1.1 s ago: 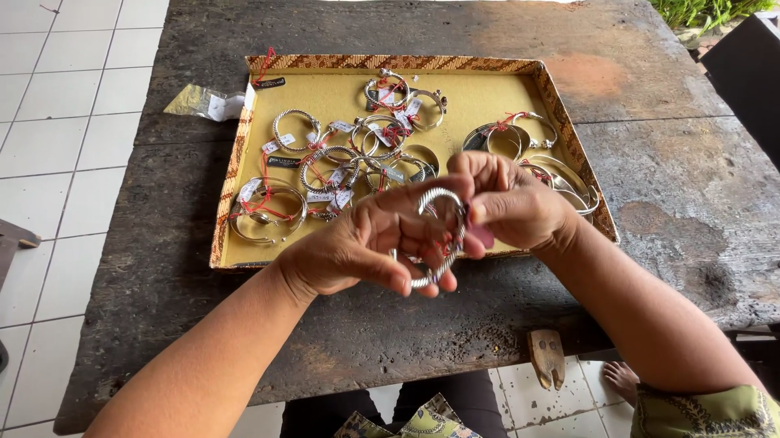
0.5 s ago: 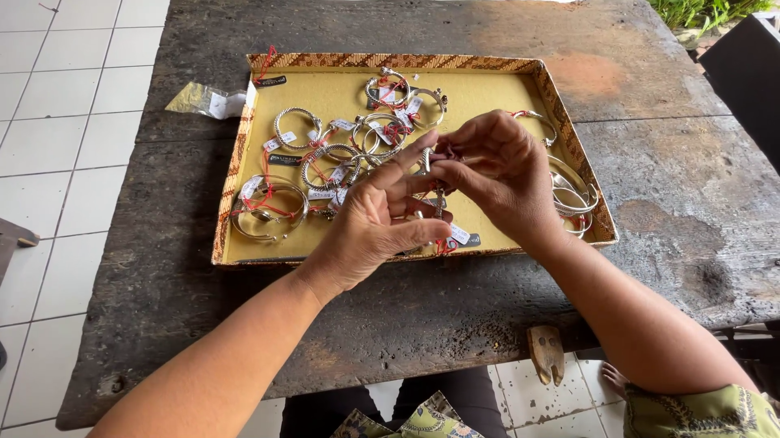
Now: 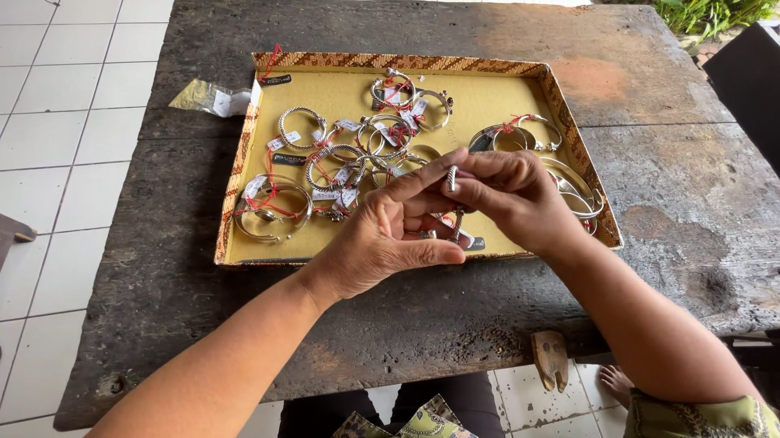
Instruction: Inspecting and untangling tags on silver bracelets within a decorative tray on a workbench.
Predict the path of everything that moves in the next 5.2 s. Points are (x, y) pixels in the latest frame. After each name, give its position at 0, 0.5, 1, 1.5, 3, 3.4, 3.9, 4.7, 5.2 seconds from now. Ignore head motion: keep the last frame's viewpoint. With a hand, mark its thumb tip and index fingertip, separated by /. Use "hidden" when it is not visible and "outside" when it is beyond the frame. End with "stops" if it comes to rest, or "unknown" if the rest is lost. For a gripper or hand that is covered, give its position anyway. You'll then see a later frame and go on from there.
twisted silver cuff bracelet: (451, 209) (447, 204) (449, 207) (439, 190) (436, 189) (447, 210) (449, 206) (441, 186) (455, 206)
small maroon polishing cloth: (461, 178) (457, 178) (464, 177) (451, 167) (423, 172) (432, 191) (437, 188) (432, 164) (438, 191)
left hand: (459, 261)/(463, 153) (462, 253)/(457, 156) (450, 251)/(459, 157) (462, 234)/(437, 138) (463, 234)/(437, 137) (476, 261)/(456, 161) (475, 254)/(456, 163) (454, 221)/(438, 150) (470, 251)/(448, 159)
right hand: (452, 190)/(436, 171) (441, 191)/(430, 176) (456, 188)/(436, 176) (441, 173)/(435, 157) (456, 168)/(430, 140) (439, 188)/(449, 196) (438, 185)/(433, 185) (459, 172)/(430, 144) (441, 181)/(449, 174)

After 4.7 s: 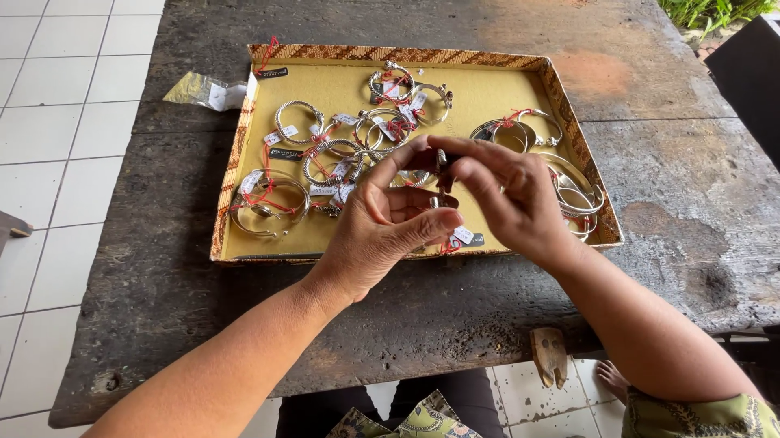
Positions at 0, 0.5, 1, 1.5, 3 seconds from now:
twisted silver cuff bracelet: (439, 183) (453, 203) (439, 210) (442, 218) (437, 189)
small maroon polishing cloth: (429, 161) (436, 187) (438, 174) (436, 185) (448, 159)
left hand: (452, 219)/(436, 146) (468, 249)/(446, 155) (437, 211)/(453, 185) (434, 206)/(464, 168) (461, 246)/(441, 142)
right hand: (457, 169)/(428, 140) (439, 178)/(447, 171) (454, 161)/(435, 144) (446, 185)/(431, 167) (439, 170)/(451, 157)

